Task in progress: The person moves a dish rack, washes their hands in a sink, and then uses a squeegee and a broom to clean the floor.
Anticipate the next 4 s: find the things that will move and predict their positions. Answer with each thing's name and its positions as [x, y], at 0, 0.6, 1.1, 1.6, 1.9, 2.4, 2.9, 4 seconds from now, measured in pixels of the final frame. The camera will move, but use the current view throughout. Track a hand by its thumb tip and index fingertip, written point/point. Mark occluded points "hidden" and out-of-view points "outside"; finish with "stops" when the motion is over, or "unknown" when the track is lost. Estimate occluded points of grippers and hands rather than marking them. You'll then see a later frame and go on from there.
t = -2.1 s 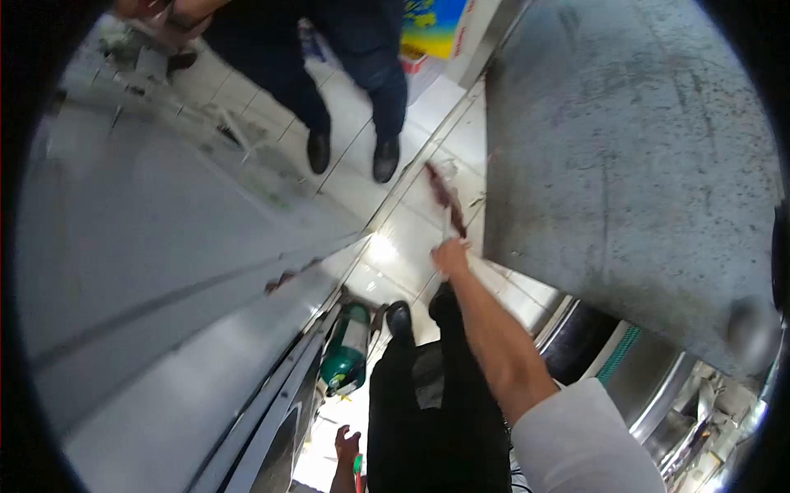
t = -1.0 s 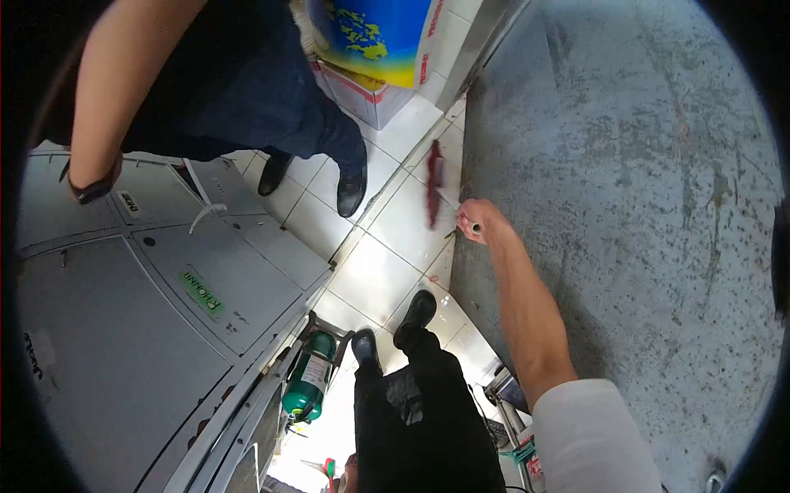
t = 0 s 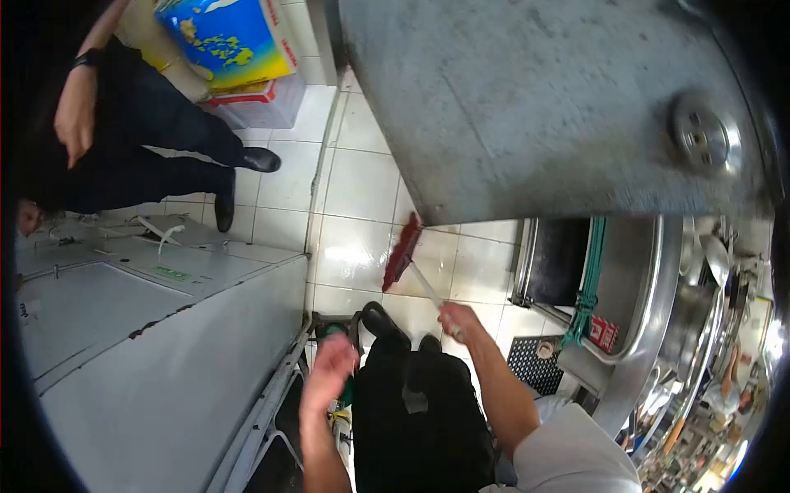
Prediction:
dark red squeegee with white handle: [420, 276] [470, 371] [483, 375] [474, 288] [467, 234] [446, 121] hidden [412, 40]
gray metal door: [543, 111] [488, 125] [495, 127] [421, 103] [333, 87] outside [179, 184] [179, 184]
right hand: [445, 299]/[442, 303] [472, 400]/[474, 391] [484, 417]/[486, 411] unknown

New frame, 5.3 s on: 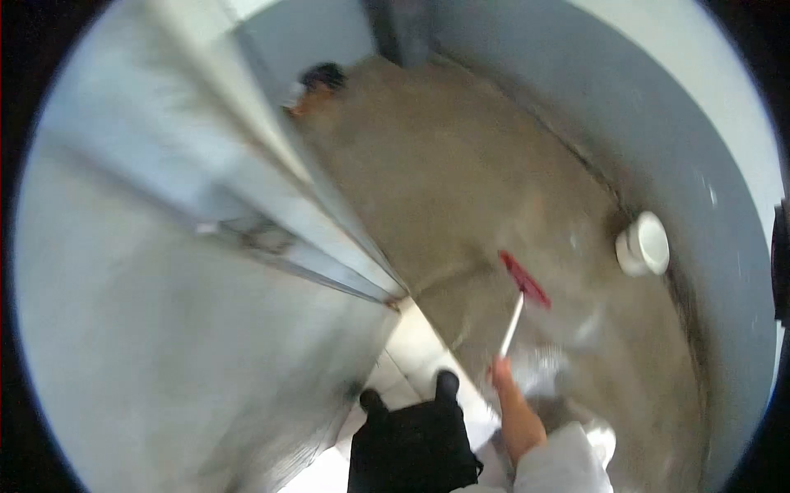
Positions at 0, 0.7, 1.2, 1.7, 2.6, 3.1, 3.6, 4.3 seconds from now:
dark red squeegee with white handle: [516, 313] [341, 475] outside outside outside outside outside outside
gray metal door: [185, 345] [185, 345] [141, 409] [139, 479] hidden hidden hidden hidden
left hand: [197, 488]/[192, 489] outside outside outside outside outside outside outside
right hand: [490, 356]/[491, 355] [349, 463]/[353, 463] outside outside outside outside outside outside

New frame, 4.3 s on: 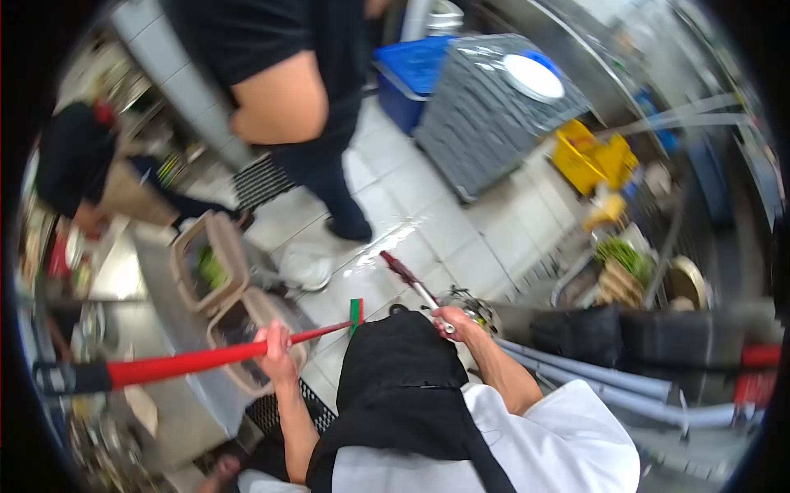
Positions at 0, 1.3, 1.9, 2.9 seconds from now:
dark red squeegee with white handle: [422, 291] [521, 247] [415, 252] [375, 218]
red-handled broom with green head: [259, 349] [625, 179] [614, 293] [576, 305]
left hand: [272, 319]/[273, 340] [656, 199]/[644, 190] [621, 301]/[613, 287] [559, 296]/[559, 283]
right hand: [434, 310]/[436, 313] [512, 266]/[510, 268] [404, 228]/[402, 224] [368, 190]/[369, 188]

